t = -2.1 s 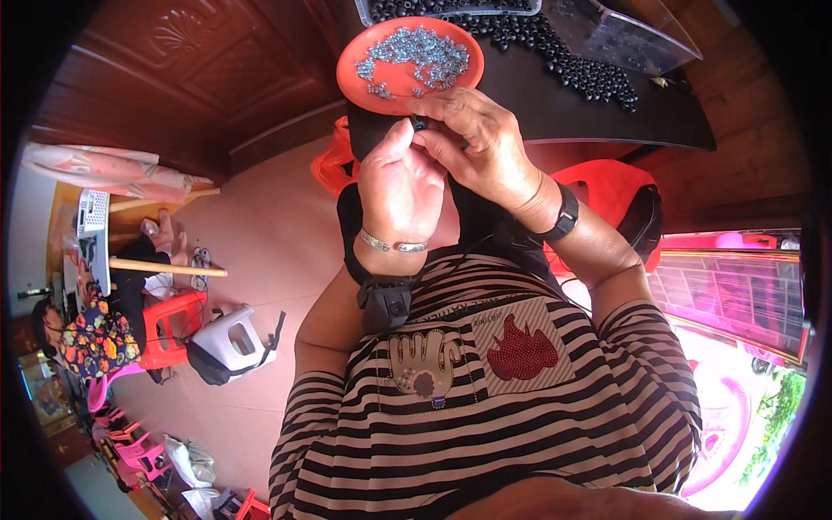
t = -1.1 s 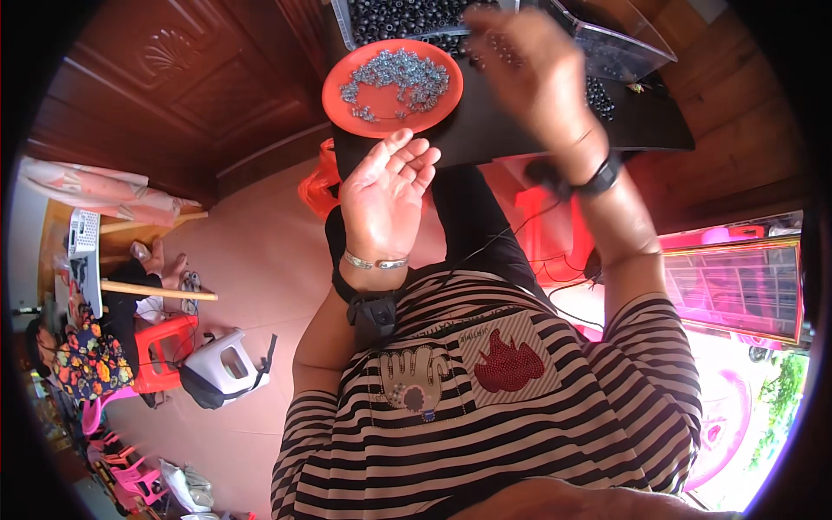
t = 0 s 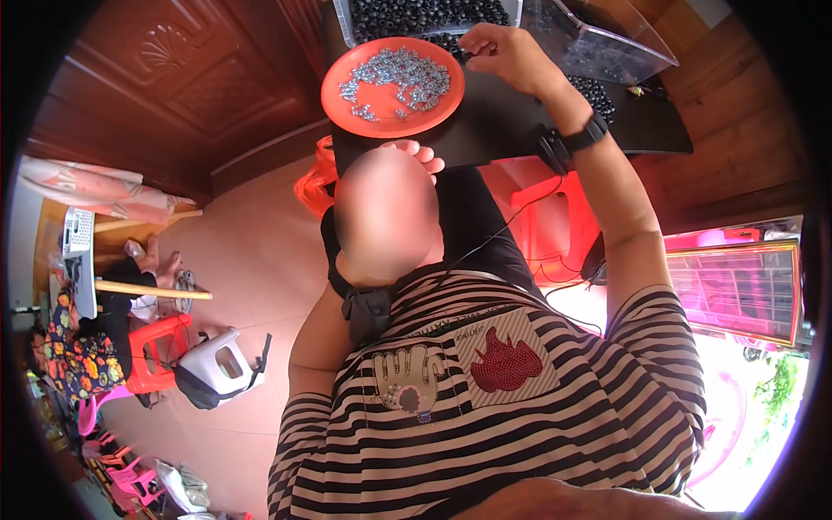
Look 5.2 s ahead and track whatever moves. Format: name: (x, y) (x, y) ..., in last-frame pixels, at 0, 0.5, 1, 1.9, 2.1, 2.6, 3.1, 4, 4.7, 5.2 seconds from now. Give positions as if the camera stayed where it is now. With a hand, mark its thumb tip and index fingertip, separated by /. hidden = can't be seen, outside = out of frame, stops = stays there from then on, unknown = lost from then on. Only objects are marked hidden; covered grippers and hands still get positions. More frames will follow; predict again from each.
black plastic bead: (465, 56) (410, 145) (405, 160) (396, 165) (399, 164) (392, 169) (375, 176) (329, 159) (343, 138) (349, 132)
left hand: (384, 148)/(409, 149) (393, 143)/(416, 129) (384, 160)/(410, 145) (383, 163)/(393, 168) (383, 167)/(401, 167) (373, 165)/(395, 156) (359, 172)/(380, 169) (314, 162)/(337, 161) (326, 139)/(352, 142) (363, 119)/(396, 113)
right hand: (474, 61)/(463, 44) (416, 160)/(403, 125) (408, 175)/(398, 150) (404, 178)/(398, 156) (406, 180)/(398, 159) (401, 177)/(395, 154) (387, 185)/(380, 164) (416, 97)/(405, 93) (379, 92)/(380, 85) (391, 113)/(387, 108)

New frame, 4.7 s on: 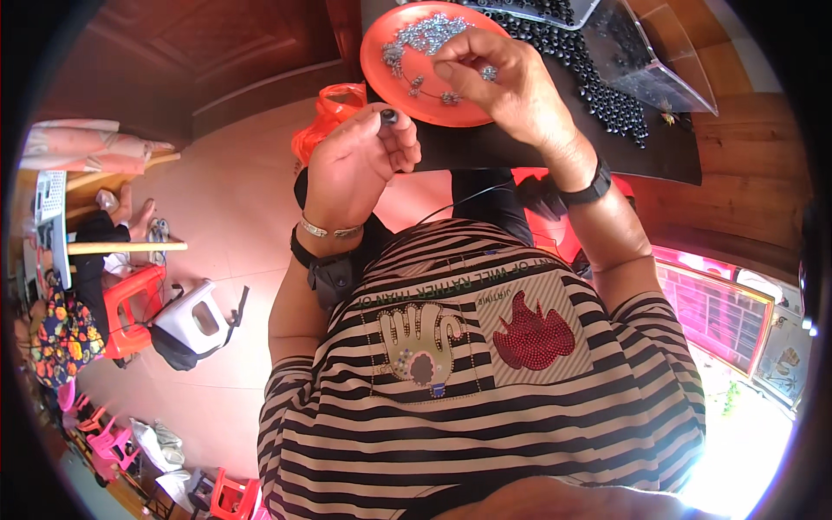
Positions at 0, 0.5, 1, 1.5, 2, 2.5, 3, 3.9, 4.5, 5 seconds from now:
black plastic bead: (389, 117) (398, 112) (408, 108) (419, 103) (401, 107) (395, 114) (388, 117) (451, 100) (466, 90) (474, 98)
black plastic bead cap: hidden hidden hidden hidden hidden hidden hidden (510, 57) (485, 82) hidden
left hand: (367, 115)/(398, 124) (422, 103)/(458, 104) (425, 98)/(455, 104) (404, 97)/(427, 111) (383, 103)/(408, 115) (381, 110)/(401, 122) (377, 114)/(396, 126) (428, 92)/(457, 111) (439, 77)/(473, 96) (449, 87)/(477, 96)
right hand: (444, 74)/(443, 64) (460, 107)/(457, 101) (468, 122)/(464, 108) (528, 42)/(525, 18) (542, 93)/(526, 64) (543, 41)/(540, 35) (515, 46)/(514, 41) (521, 65)/(510, 44) (498, 92)/(485, 71) (484, 127)/(482, 91)

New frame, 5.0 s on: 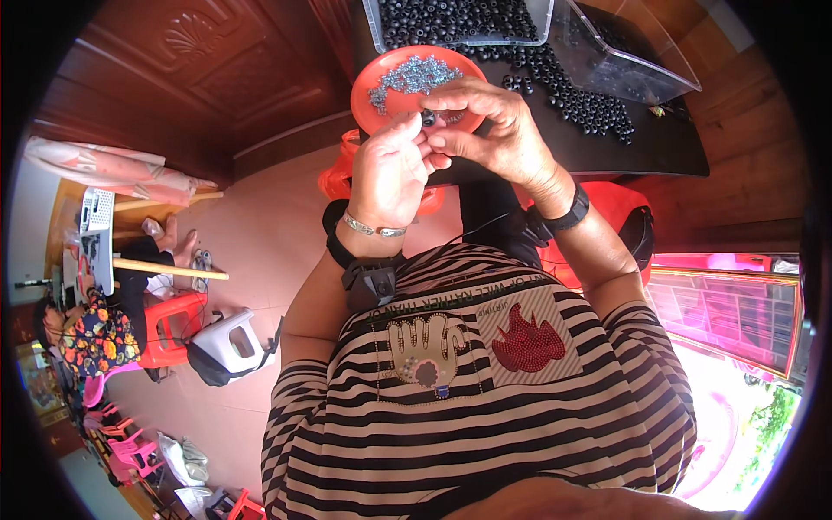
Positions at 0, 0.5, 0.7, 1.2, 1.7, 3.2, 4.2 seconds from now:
black plastic bead: (428, 118) (428, 119) (428, 120) (424, 131) (481, 113) hidden hidden
left hand: (410, 114)/(435, 117) (408, 112)/(439, 102) (409, 111)/(441, 99) (409, 122)/(445, 119) (417, 130)/(448, 137) (386, 137)/(410, 144) (405, 135)/(431, 130)
right hand: (437, 139)/(426, 110) (430, 134)/(427, 105) (429, 134)/(429, 105) (426, 137)/(428, 122) (485, 124)/(484, 105) (512, 79)/(499, 73) (432, 155)/(428, 130)

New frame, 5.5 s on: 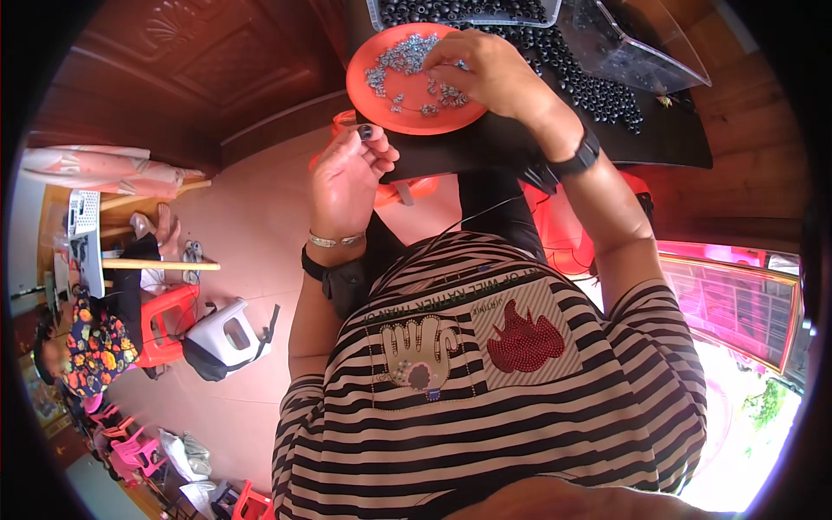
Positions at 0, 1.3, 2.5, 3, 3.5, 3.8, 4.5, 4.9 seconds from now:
black plastic bead: (365, 131) (350, 144) (349, 146) (347, 146) (390, 124) (410, 123) (412, 149) (404, 140)
left hand: (350, 135)/(373, 135) (332, 146)/(360, 145) (336, 150)/(354, 150) (335, 150)/(353, 149) (371, 124)/(399, 128) (397, 123)/(414, 123) (394, 147)/(419, 150) (387, 143)/(414, 142)
right hand: (439, 73)/(434, 64) (406, 80)/(389, 75) (426, 94)/(418, 91) (413, 101)/(409, 98) (420, 110)/(413, 99) (430, 115)/(423, 103) (431, 123)/(439, 114) (529, 65)/(533, 61)

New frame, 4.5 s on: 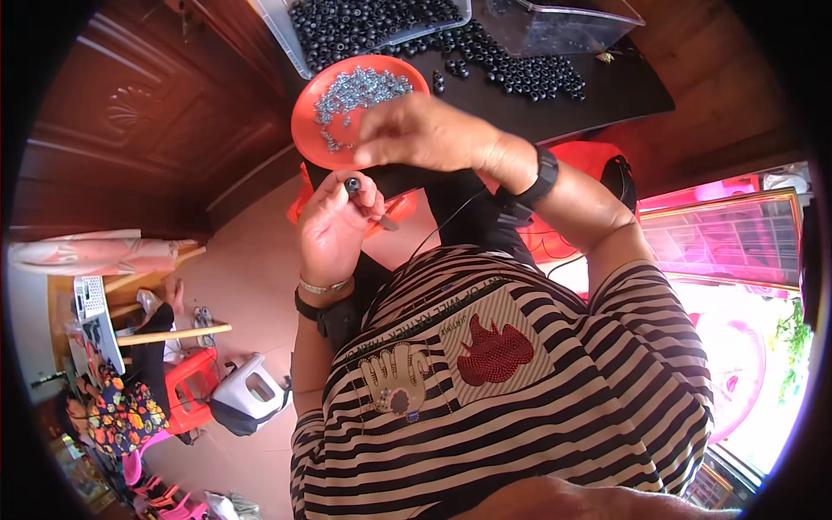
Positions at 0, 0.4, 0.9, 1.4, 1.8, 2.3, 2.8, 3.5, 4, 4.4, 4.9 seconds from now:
black plastic bead: (352, 185) (347, 177) (343, 181) (362, 142) (364, 146) (368, 139) (370, 142) (380, 148) stops
black plastic bead cap: hidden hidden (443, 63) (374, 112) (367, 136) (366, 133) (372, 134) (382, 140) hidden hidden hidden
left hand: (335, 188)/(359, 183) (332, 184)/(357, 176) (330, 185)/(351, 182) (337, 144)/(371, 143) (341, 146)/(371, 142) (348, 144)/(370, 135) (351, 142)/(379, 132) (360, 146)/(384, 137) (358, 150)/(386, 141) (360, 149)/(383, 139) (359, 148)/(388, 126)
right hand: (364, 155)/(372, 144) (457, 66)/(461, 61) (442, 54)/(446, 53) (384, 100)/(367, 110) (372, 129)/(365, 136) (373, 119)/(362, 129) (378, 146)/(369, 127) (392, 143)/(385, 133) (400, 134)/(395, 125) (399, 152)/(389, 138) (388, 159)/(379, 131)

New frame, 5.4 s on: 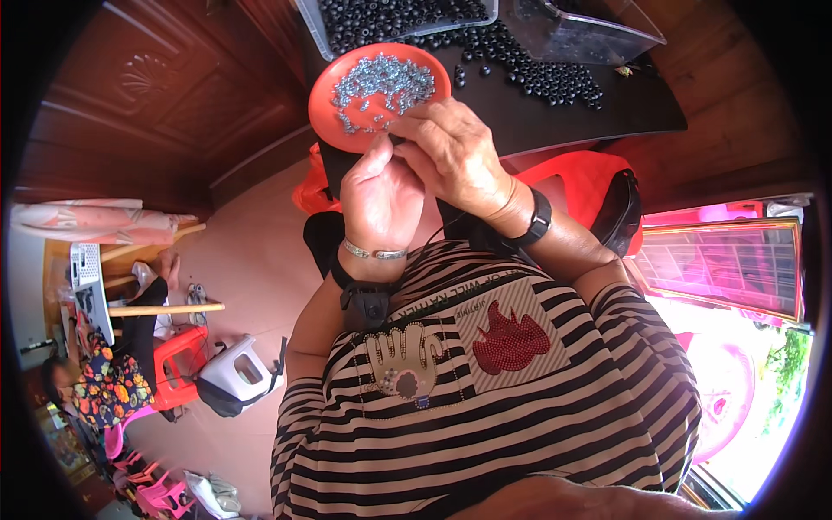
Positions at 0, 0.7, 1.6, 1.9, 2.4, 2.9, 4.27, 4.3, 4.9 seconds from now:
black plastic bead: hidden hidden (464, 53) (409, 86) (378, 125) (369, 138) (342, 150) (345, 147) (389, 132)
small silver metal insert: hidden hidden hidden hidden hidden hidden (366, 100) (363, 101) (385, 126)
left hand: (380, 134)/(404, 116) (355, 144)/(382, 141) (362, 149)/(385, 150) (370, 116)/(398, 116) (361, 126)/(381, 114) (352, 143)/(371, 125) (326, 155)/(347, 151) (329, 152)/(351, 148) (369, 135)/(395, 130)
right hand: (410, 147)/(399, 125) outside (471, 60)/(464, 48) (424, 90)/(411, 74) (389, 134)/(373, 112) (380, 149)/(369, 130) (377, 98)/(369, 96) (373, 93)/(365, 95) (394, 122)/(382, 122)

